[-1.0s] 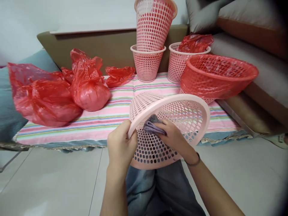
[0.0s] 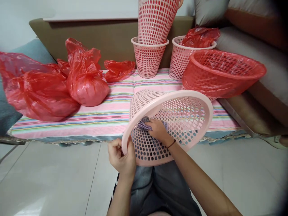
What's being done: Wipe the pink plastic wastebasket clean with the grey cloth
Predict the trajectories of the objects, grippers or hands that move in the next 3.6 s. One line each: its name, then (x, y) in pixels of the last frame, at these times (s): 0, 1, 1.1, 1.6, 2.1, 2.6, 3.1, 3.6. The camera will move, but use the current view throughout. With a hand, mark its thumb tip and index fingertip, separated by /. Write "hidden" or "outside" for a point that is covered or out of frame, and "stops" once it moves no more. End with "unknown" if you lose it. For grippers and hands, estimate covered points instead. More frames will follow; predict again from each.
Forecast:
grey cloth with purple edging: (148, 125) (165, 136) (169, 128) (156, 133) (153, 116) (150, 138) (153, 163) (156, 115)
left hand: (130, 138)/(125, 146) (131, 129)/(128, 133) (135, 130)/(132, 132) (135, 141)/(133, 143) (127, 141)/(128, 141) (127, 142)/(127, 143) (121, 139)/(123, 141) (124, 135)/(124, 148)
right hand: (149, 128)/(144, 125) (170, 145)/(159, 133) (171, 137)/(163, 127) (157, 138)/(151, 130) (143, 117)/(140, 115) (153, 143)/(144, 138) (158, 166)/(146, 162) (151, 115)/(145, 111)

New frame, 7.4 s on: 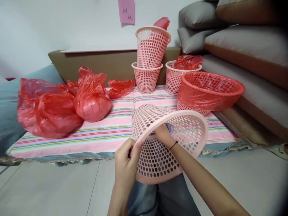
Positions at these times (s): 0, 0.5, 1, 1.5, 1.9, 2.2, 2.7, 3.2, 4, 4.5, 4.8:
pink plastic wastebasket: (166, 141) (165, 138) (167, 137) (168, 138) (169, 137) (168, 136) (166, 137) (167, 138) (168, 138) (168, 140) (163, 141)
grey cloth with purple edging: (166, 129) (162, 129) (158, 144) (172, 169) (169, 170) (167, 169) (167, 165) (159, 140) (165, 164) (168, 166) (176, 140)
left hand: (139, 141)/(133, 157) (142, 143)/(134, 159) (140, 141)/(133, 158) (142, 139)/(136, 156) (141, 144)/(134, 158) (135, 156)/(134, 161) (132, 159)/(134, 166) (134, 159)/(137, 163) (133, 155)/(135, 165) (139, 147)/(133, 162) (141, 146)/(132, 163)
right hand: (154, 130)/(149, 127) (150, 131)/(145, 128) (160, 149)/(152, 146) (179, 178)/(162, 169) (174, 178)/(159, 169) (173, 176)/(159, 168) (172, 173)/(160, 166) (150, 130)/(150, 128) (168, 169)/(163, 167) (173, 174)/(161, 162) (178, 146)/(172, 136)

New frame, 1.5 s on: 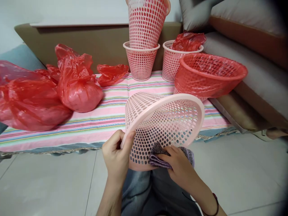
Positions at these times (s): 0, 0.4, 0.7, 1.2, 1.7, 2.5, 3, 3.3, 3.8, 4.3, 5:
pink plastic wastebasket: (161, 128) (162, 127) (161, 126) (159, 127) (161, 128) (161, 129) (161, 131) (154, 132) (156, 129) (150, 122) (148, 122)
grey cloth with purple edging: (164, 157) (162, 158) (160, 157) (159, 154) (153, 129) (158, 152) (161, 155) (170, 129) (142, 150) (150, 134) (139, 125)
left hand: (132, 131)/(124, 149) (131, 137)/(123, 151) (123, 150)/(123, 154) (122, 152)/(125, 157) (124, 151)/(128, 155) (123, 148)/(125, 158) (127, 140)/(122, 156) (129, 139)/(119, 159) (130, 132)/(122, 148) (123, 133)/(116, 150) (124, 134)/(121, 148)
right hand: (171, 165)/(154, 157) (166, 165)/(152, 157) (165, 164)/(152, 157) (164, 160)/(153, 155) (144, 119)/(143, 118) (160, 157)/(156, 155) (165, 162)/(153, 152) (171, 135)/(166, 125) (144, 157)/(137, 146) (153, 138)/(148, 136) (137, 128)/(135, 128)

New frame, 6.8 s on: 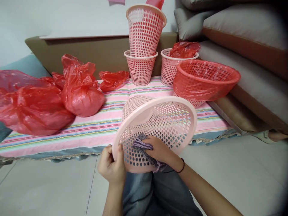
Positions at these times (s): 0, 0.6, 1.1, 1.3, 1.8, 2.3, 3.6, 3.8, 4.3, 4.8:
pink plastic wastebasket: (154, 132) (158, 131) (159, 131) (159, 131) (157, 130) (149, 134) (145, 129) (145, 128) (148, 123) (149, 119)
grey cloth with purple edging: (146, 148) (151, 137) (160, 145) (167, 134) (156, 165) (168, 113) (184, 113) (180, 124) (181, 103) (167, 98)
left hand: (119, 144)/(119, 156) (131, 140)/(126, 153) (134, 131)/(127, 146) (135, 131)/(127, 144) (128, 130)/(121, 142) (145, 137)/(137, 133) (131, 135)/(125, 124) (131, 135)/(129, 125) (137, 80)/(143, 84) unknown
right hand: (146, 148)/(142, 148) (151, 139)/(149, 140) (161, 149)/(156, 144) (169, 138)/(164, 134) (158, 167)/(150, 164) (170, 125)/(163, 104) (184, 108)/(187, 102) (182, 117)/(184, 113) (182, 100)/(185, 90) (168, 100)/(165, 86)

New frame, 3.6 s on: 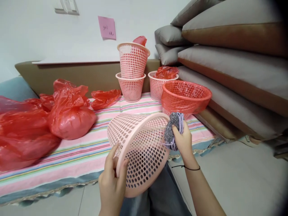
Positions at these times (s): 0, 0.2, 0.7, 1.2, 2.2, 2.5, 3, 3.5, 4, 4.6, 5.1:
pink plastic wastebasket: (140, 150) (139, 149) (142, 143) (143, 138) (144, 132) (141, 146) (140, 143) (140, 144) (141, 144) (141, 143) (142, 141)
grey cloth with purple edging: (174, 130) (173, 140) (170, 122) (156, 119) (126, 150) (164, 113) (173, 139) (172, 168) (174, 165) (164, 193) (154, 201)
left hand: (125, 159)/(119, 148) (126, 159)/(123, 147) (129, 106)/(134, 108) unknown
right hand: (173, 125)/(175, 119) (173, 133)/(175, 128) (170, 119)/(171, 110) (158, 121)/(154, 109) (131, 158)/(120, 144) (163, 111)/(161, 102) (173, 132)/(170, 130) (171, 157)/(168, 154) (172, 156)/(169, 151) (164, 191)/(155, 182) (153, 198)/(144, 185)

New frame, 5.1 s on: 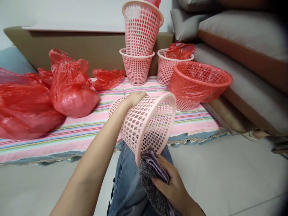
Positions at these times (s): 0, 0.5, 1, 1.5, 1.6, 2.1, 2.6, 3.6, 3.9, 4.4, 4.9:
pink plastic wastebasket: (144, 125) (145, 126) (145, 125) (145, 125) (145, 125) (144, 121) (139, 131) (140, 130) (142, 125) (141, 128) (142, 129)
grey cloth with purple edging: (154, 179) (161, 168) (150, 175) (145, 176) (147, 178) (141, 161) (169, 105) (151, 124) (139, 171) (146, 182) (155, 174)
right hand: (153, 176)/(145, 165) (165, 174)/(158, 163) (153, 182)/(145, 171) (149, 184)/(141, 173) (150, 184)/(142, 176) (146, 169)/(136, 159) (168, 99)/(166, 93) (153, 134)/(143, 119) (140, 179)/(134, 167) (146, 183)/(144, 175) (160, 180)/(151, 174)

